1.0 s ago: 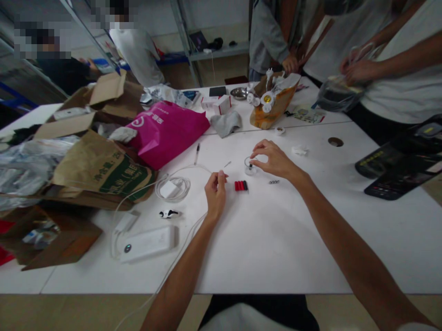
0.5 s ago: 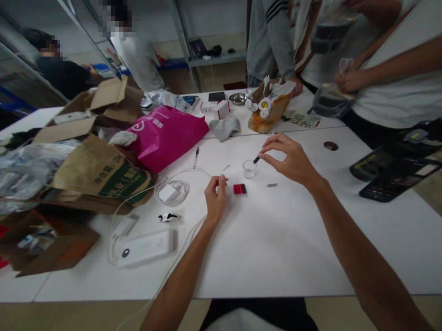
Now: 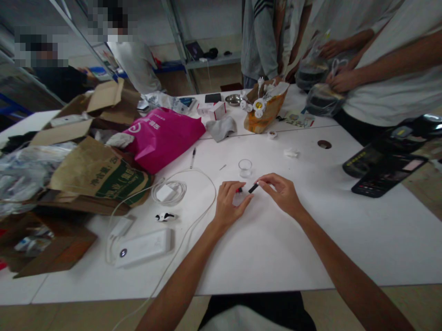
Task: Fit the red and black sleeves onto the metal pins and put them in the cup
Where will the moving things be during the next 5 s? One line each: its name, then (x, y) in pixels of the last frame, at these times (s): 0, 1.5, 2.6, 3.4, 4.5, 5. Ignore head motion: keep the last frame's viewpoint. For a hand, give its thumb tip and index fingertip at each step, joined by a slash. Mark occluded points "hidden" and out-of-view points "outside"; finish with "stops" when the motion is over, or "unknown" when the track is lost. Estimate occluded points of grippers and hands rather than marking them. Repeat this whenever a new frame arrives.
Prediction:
black sleeve with metal tip: (253, 188) (251, 187) (248, 191) (250, 191) (254, 197) (256, 196)
left hand: (252, 194)/(246, 186) (246, 191)/(246, 189) (250, 193)/(251, 191) (250, 196)/(252, 194) (253, 192)/(256, 198) (255, 195)/(259, 198)
right hand: (259, 183)/(257, 183) (258, 187)/(257, 185) (255, 191)/(253, 188) (254, 191)/(254, 187) (257, 194)/(258, 188) (259, 191)/(258, 186)

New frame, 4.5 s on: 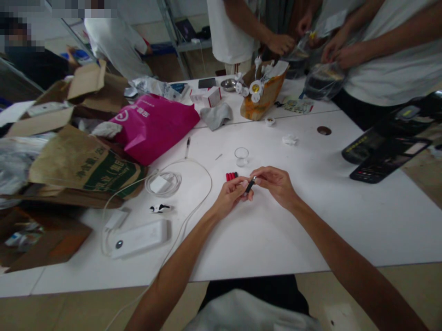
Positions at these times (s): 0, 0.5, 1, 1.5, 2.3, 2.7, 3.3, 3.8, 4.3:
black sleeve with metal tip: (250, 186) (252, 185) (253, 182) (253, 180) (258, 175) stops
red sleeve: (227, 177) (227, 177) (227, 177) (227, 177) (227, 177) (228, 177) (242, 175) stops
left hand: (249, 181)/(252, 187) (251, 183)/(255, 187) (257, 189)/(255, 187) (255, 186)/(254, 183) (231, 188)/(230, 173) (230, 185)/(228, 172) (243, 185)/(241, 170) stops
right hand: (253, 182)/(254, 176) (255, 180)/(255, 175) (255, 178)/(255, 173) (255, 178)/(255, 172) (259, 171)/(260, 166) (259, 171)/(260, 166) stops

